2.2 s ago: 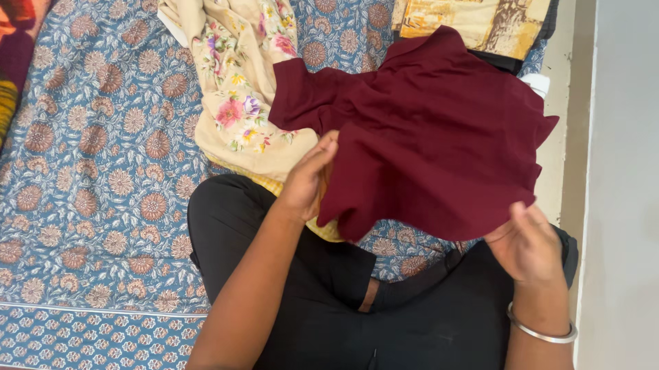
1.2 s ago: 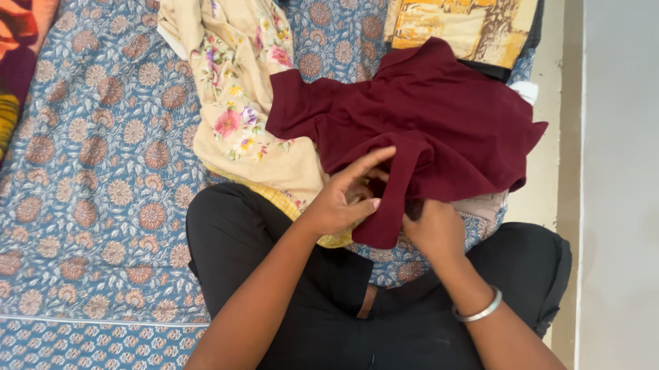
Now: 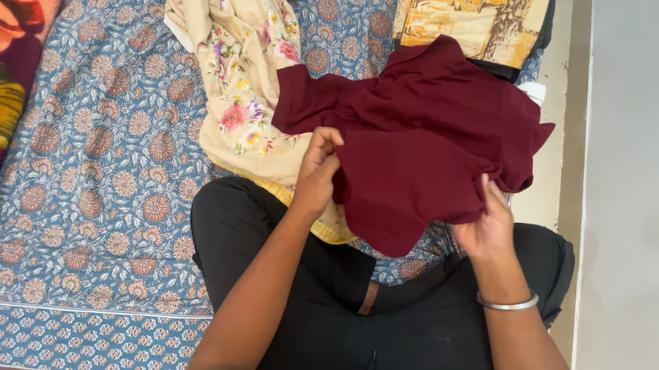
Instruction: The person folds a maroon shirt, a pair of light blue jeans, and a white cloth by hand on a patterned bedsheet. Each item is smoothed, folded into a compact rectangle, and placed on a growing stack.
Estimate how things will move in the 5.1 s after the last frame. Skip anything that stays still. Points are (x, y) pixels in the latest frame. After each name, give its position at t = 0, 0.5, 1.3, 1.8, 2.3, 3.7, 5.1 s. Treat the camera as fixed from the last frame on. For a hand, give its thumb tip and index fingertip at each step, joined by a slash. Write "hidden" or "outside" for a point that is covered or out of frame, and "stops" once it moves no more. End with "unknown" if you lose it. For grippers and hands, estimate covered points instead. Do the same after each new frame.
maroon polo shirt: (422, 139) (421, 142) (418, 160) (419, 141) (418, 156) (429, 140) (430, 135)
left hand: (341, 159)/(341, 145) (325, 144)/(307, 159) (302, 175)/(316, 145) (309, 158)/(298, 127) (322, 153)/(298, 130) (327, 101)/(314, 88) (301, 142)/(300, 131)
right hand: (489, 177)/(473, 162) (496, 179)/(481, 162) (497, 204)/(495, 188) (515, 228)/(505, 214) (505, 225)/(506, 235) (557, 125)/(551, 120) (540, 203)/(538, 196)

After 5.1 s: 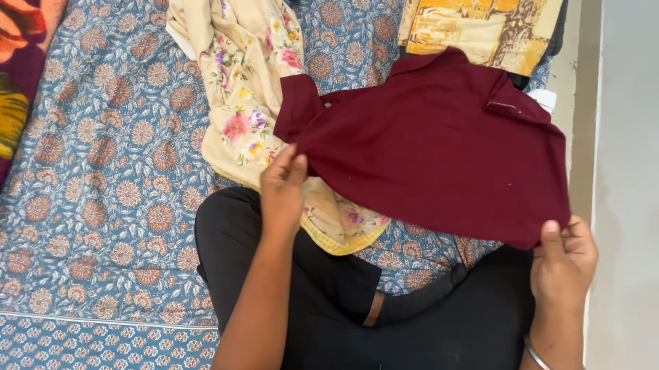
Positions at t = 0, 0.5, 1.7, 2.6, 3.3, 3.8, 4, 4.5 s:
maroon polo shirt: (438, 149) (436, 158) (419, 149) (428, 150) (432, 152) (434, 153) (436, 150) (429, 154)
left hand: (305, 153)/(304, 142) (326, 166)/(306, 184) (315, 120)/(308, 85) (354, 146)/(350, 139) stops
right hand: (549, 220)/(547, 213) (540, 220)/(535, 217) (501, 149)/(532, 115) (446, 161)/(471, 125) (560, 164)/(533, 172) (556, 160)/(538, 159) (589, 153)/(579, 142) (506, 183)/(515, 147)

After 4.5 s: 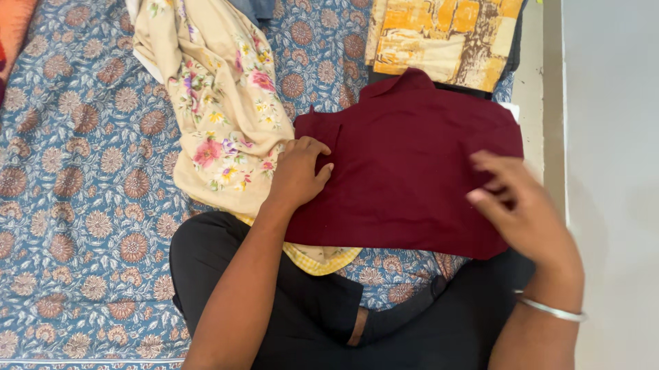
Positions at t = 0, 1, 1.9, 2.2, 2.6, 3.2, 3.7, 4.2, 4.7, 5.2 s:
maroon polo shirt: (404, 168) (403, 174) (403, 173) (396, 168) (399, 166) (392, 169) (392, 170) (390, 169) (396, 176) (393, 190)
left hand: (329, 167)/(325, 153) (300, 157)/(285, 146) (298, 163)/(280, 162) (287, 168)/(265, 173) (277, 157)/(264, 165) (284, 176)/(260, 177) (284, 179)/(257, 181) (287, 176)/(266, 177) (277, 159)/(265, 155) (286, 193)/(267, 191)
right hand: (478, 193)/(482, 158) (499, 184)/(499, 198) (508, 201)/(497, 194) (492, 203)/(487, 202) (517, 194)/(505, 199) (482, 206)/(480, 205) (479, 211)/(479, 216) (479, 208)/(480, 218) (511, 208)/(503, 191) (474, 233)/(470, 244)

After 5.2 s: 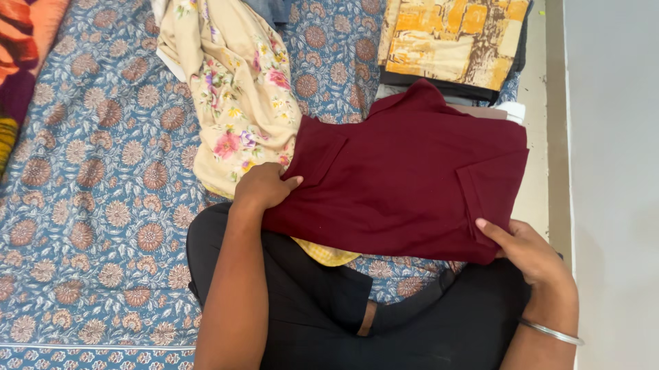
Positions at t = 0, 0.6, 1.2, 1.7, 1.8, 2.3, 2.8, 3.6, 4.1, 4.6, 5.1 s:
maroon polo shirt: (402, 180) (398, 177) (389, 178) (376, 173) (375, 171) (368, 169) (368, 175) (401, 160) (402, 162) (400, 167) (400, 162)
left hand: (298, 181)/(280, 180) (313, 160)/(295, 145) (504, 206)/(498, 185) (432, 178)/(460, 132) (403, 176)/(424, 131) (374, 159)/(385, 112) (302, 146)/(287, 138) (419, 217)/(433, 180) (375, 234)/(372, 217) (396, 216)/(383, 201) (388, 165)/(370, 135)
right hand: (481, 222)/(477, 234) (466, 217)/(469, 204) (432, 221)/(437, 204) (407, 222)/(432, 203) (390, 231)/(410, 204) (383, 221)/(390, 211) (395, 214)/(396, 209) (449, 192)/(417, 186) (412, 199)/(403, 197) (399, 213)/(400, 195) (369, 230)/(369, 198)

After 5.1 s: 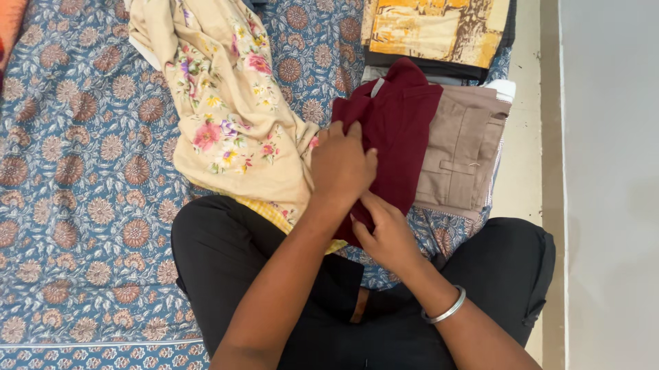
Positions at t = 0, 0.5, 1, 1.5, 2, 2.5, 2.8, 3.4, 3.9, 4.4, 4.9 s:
left hand: (374, 152)/(356, 121) (383, 157)/(389, 105) (370, 158)/(370, 135) (350, 110)/(351, 112) (316, 82)/(348, 82) (336, 91)/(357, 105) (358, 98)/(370, 94) (365, 107)/(349, 87) (364, 141)/(356, 120) (351, 244)/(341, 226) (356, 252)/(350, 237)
right hand: (356, 219)/(354, 187) (367, 218)/(376, 205) (392, 206)/(399, 209) (407, 191)/(396, 177) (403, 194)/(393, 185) (399, 198)/(393, 184) (397, 196)/(391, 182) (397, 194)/(397, 184) (405, 191)/(404, 168) (388, 213)/(390, 186) (400, 207)/(407, 189)

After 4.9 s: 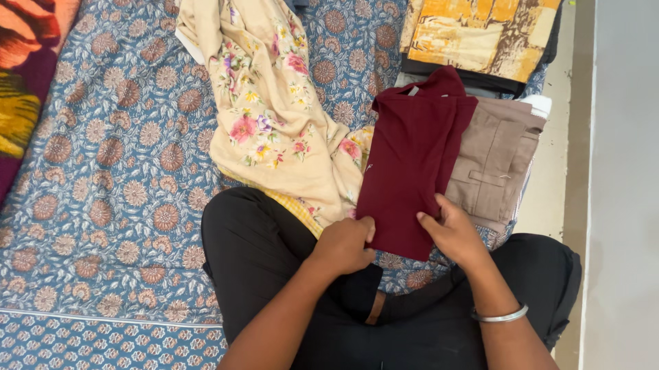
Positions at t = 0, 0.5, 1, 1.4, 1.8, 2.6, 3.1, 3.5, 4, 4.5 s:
maroon polo shirt: (414, 162) (407, 162) (417, 159) (411, 155) (410, 157) (406, 161) (406, 162) (403, 171) (407, 206) (411, 193)
left hand: (373, 251)/(369, 236) (385, 157)/(371, 150) (404, 166)/(386, 133) (398, 171)/(390, 133) (384, 156)/(364, 134) (374, 159)/(374, 148) (381, 160)/(368, 138) (376, 188)/(376, 148) (387, 181)/(390, 175) (383, 164)/(390, 149)
right hand: (419, 211)/(426, 194) (431, 146)/(438, 141) (459, 107)/(463, 100) (399, 163)/(407, 130) (432, 167)/(457, 144) (441, 169)/(431, 153) (431, 170)/(430, 150) (421, 195)/(426, 157) (433, 187)/(439, 168) (439, 181)/(427, 172)

